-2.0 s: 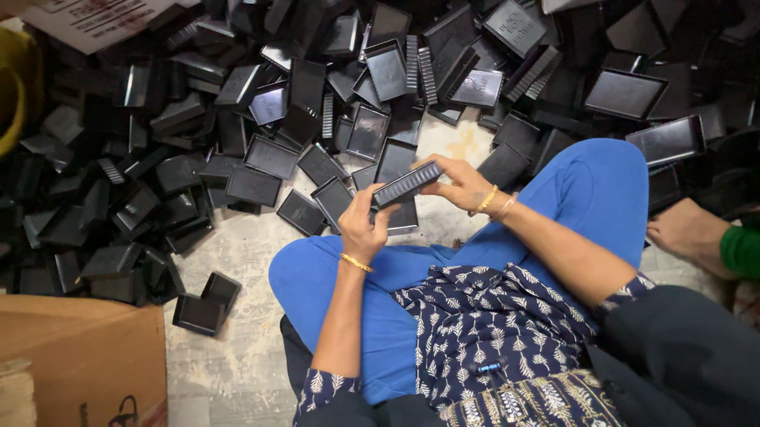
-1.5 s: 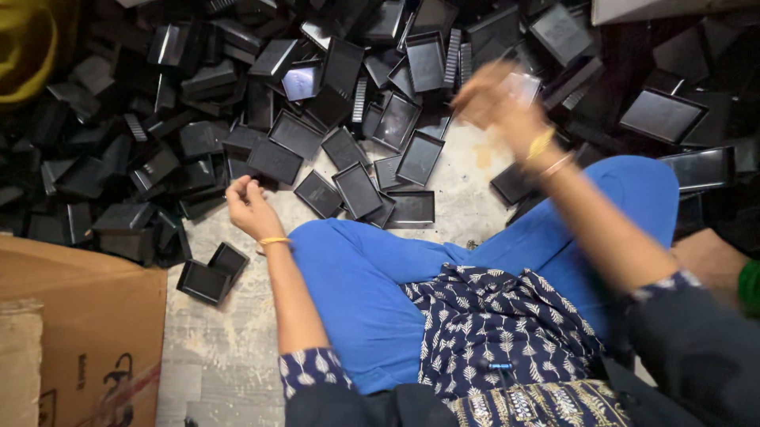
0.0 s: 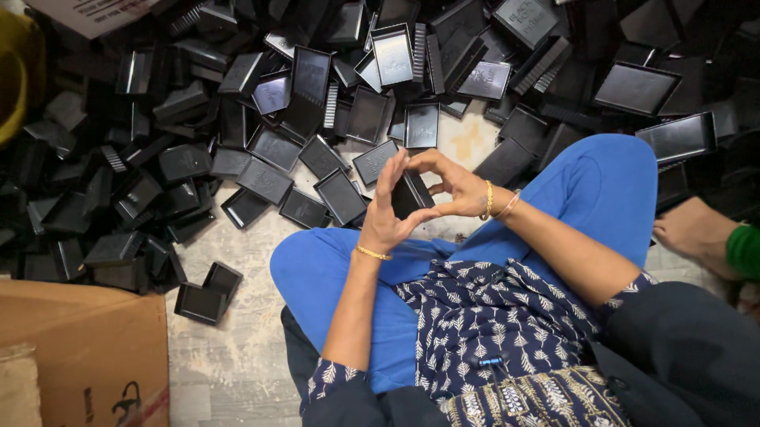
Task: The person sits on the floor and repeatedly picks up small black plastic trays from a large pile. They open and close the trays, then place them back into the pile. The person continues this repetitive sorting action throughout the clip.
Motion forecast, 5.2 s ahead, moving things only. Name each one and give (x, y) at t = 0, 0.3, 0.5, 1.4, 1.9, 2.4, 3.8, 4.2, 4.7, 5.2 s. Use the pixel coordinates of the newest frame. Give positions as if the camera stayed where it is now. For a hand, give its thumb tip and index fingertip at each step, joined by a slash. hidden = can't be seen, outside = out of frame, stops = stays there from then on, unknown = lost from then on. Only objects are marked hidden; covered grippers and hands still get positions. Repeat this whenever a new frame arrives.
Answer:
black plastic tray with lid: (410, 193) (420, 170) (419, 173) hidden hidden hidden hidden hidden hidden hidden
black ribbed plastic tray: (374, 163) (374, 163) (374, 163) (397, 173) (439, 168) (451, 146) (429, 150) (470, 77) hidden hidden
black plastic tray: (246, 206) (246, 206) (246, 206) (246, 206) (231, 197) (394, 156) (432, 159) hidden hidden hidden
black plastic tray: hidden hidden hidden hidden hidden hidden (409, 199) (409, 199) (431, 170) (433, 135)
black plastic tray: (341, 197) (341, 197) (341, 197) (341, 197) (341, 197) (341, 197) (341, 197) (341, 197) (342, 187) (415, 160)
left hand: (439, 217)/(390, 156) (408, 198)/(395, 168) (406, 194)/(395, 170) (223, 214)/(181, 189) (255, 201)/(242, 197) (365, 156)/(372, 138) (414, 174)/(403, 149) (318, 157)/(306, 145) (362, 177)/(323, 161) (417, 183)/(399, 155)
right hand: (428, 214)/(413, 166) (437, 170)/(427, 135) (445, 171)/(438, 153) (421, 173)/(414, 165) (447, 183)/(442, 148) (458, 165)/(446, 107) (454, 150)/(450, 131) (465, 113)/(469, 70) (442, 181)/(431, 148) (438, 165)/(440, 109)

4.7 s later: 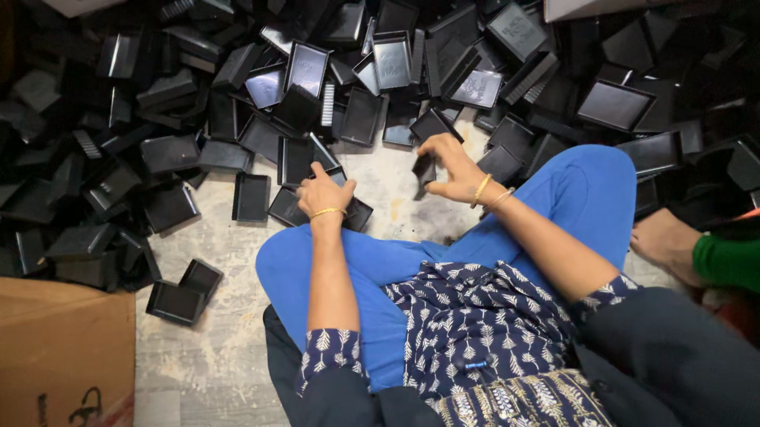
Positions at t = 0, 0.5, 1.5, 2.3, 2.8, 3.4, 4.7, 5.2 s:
black plastic tray: (424, 173) (428, 138) hidden hidden hidden hidden hidden hidden
black plastic tray: (332, 186) (408, 162) hidden hidden hidden hidden hidden hidden
black ribbed plastic tray: hidden hidden hidden (427, 95) (392, 158) (374, 138) (325, 134) (396, 163)
left hand: (352, 178)/(313, 160) (409, 185)/(393, 157) (362, 154)/(347, 138) (384, 161)/(373, 143) (409, 179)/(382, 141) (396, 157)/(354, 124) (363, 153)/(308, 122) (404, 186)/(386, 139)
right hand: (433, 185)/(423, 152) (430, 168)/(434, 114) unknown

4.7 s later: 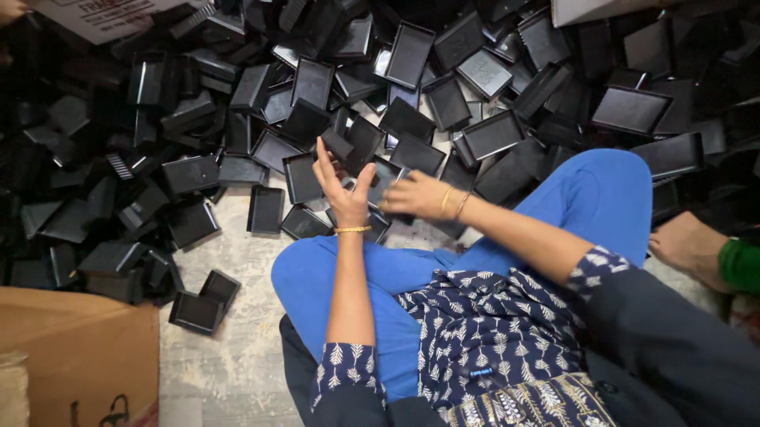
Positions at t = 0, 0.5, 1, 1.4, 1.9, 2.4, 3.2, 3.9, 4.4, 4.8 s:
black ribbed plastic tray: (337, 148) (407, 174) (406, 157) hidden hidden hidden hidden hidden hidden hidden
black ribbed plastic tray: hidden hidden hidden (421, 157) (416, 161) (379, 153) (413, 159) (433, 154) (581, 19) hidden
left hand: (375, 165)/(321, 137) (416, 196)/(397, 151) (399, 173)/(390, 154) (384, 167)/(372, 150) (431, 213)/(421, 176) (369, 165)/(366, 159) (420, 188)/(393, 150) (433, 191)/(414, 154) (409, 175)/(392, 151) (452, 189)/(434, 170)
right hand: (406, 211)/(379, 202) (421, 182)/(411, 137) (425, 162)/(417, 137) unknown

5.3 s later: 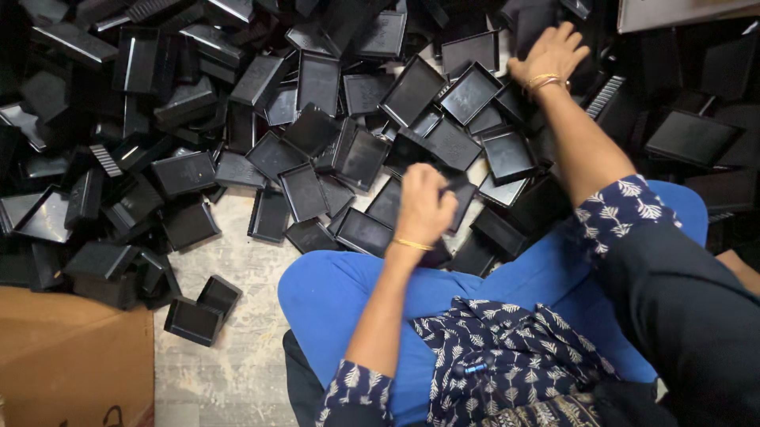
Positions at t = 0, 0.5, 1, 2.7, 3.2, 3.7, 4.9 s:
black plastic tray: (449, 190) (420, 200) (442, 195) hidden hidden hidden hidden
left hand: (448, 195)/(441, 184) (392, 185)/(397, 175) (443, 202)/(427, 168) (429, 182)/(409, 149) (429, 182)/(409, 147) (425, 168)/(396, 139) (420, 178)/(392, 135)
right hand: (502, 54)/(549, 25) (469, 211)/(446, 142) (465, 199)/(454, 149) (512, 44)/(519, 15) (424, 26)/(446, 17) (459, 67)/(459, 21) unknown

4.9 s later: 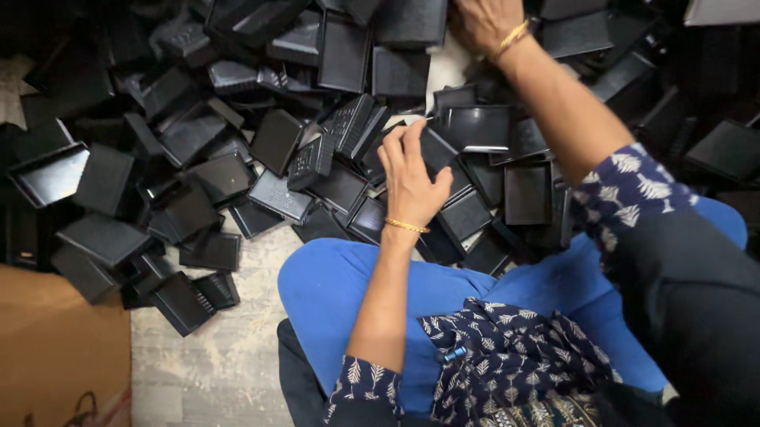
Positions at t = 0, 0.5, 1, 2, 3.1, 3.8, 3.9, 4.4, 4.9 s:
black plastic tray: (432, 149) (423, 146) (441, 182) (472, 228) (463, 214) (483, 206) (476, 200) hidden hidden
black ribbed plastic tray: hidden hidden (573, 118) (493, 232) (486, 209) (493, 200) (479, 193) hidden hidden
left hand: (444, 170)/(421, 119) (436, 162)/(410, 116) (464, 201)/(417, 137) (483, 254)/(456, 205) (476, 234)/(458, 204) (486, 240)/(477, 201) (468, 220)/(463, 195) (317, 221)/(300, 210) (153, 272)/(136, 273)

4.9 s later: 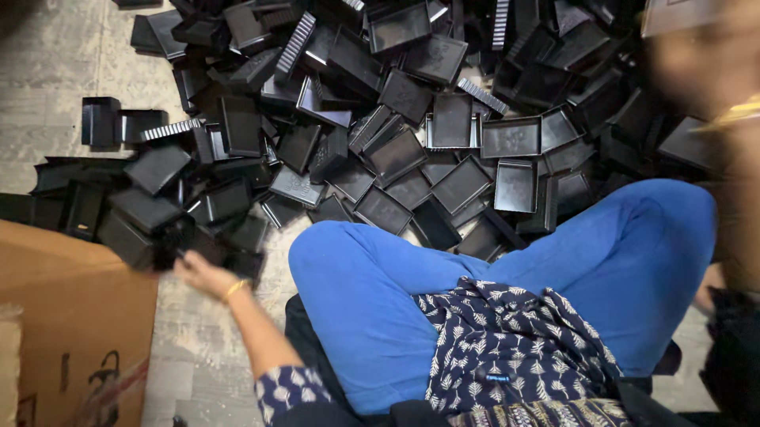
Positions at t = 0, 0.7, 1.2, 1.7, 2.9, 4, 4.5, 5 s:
black plastic tray with lid: hidden hidden hidden (434, 134) (450, 173) (471, 189) (468, 187) hidden
left hand: (180, 250)/(165, 254) (376, 100)/(358, 65) (396, 135)/(396, 117) (314, 151)/(315, 120) (418, 179)/(413, 174) (464, 216)/(463, 179) (458, 200)/(450, 175) (409, 123)/(400, 99)

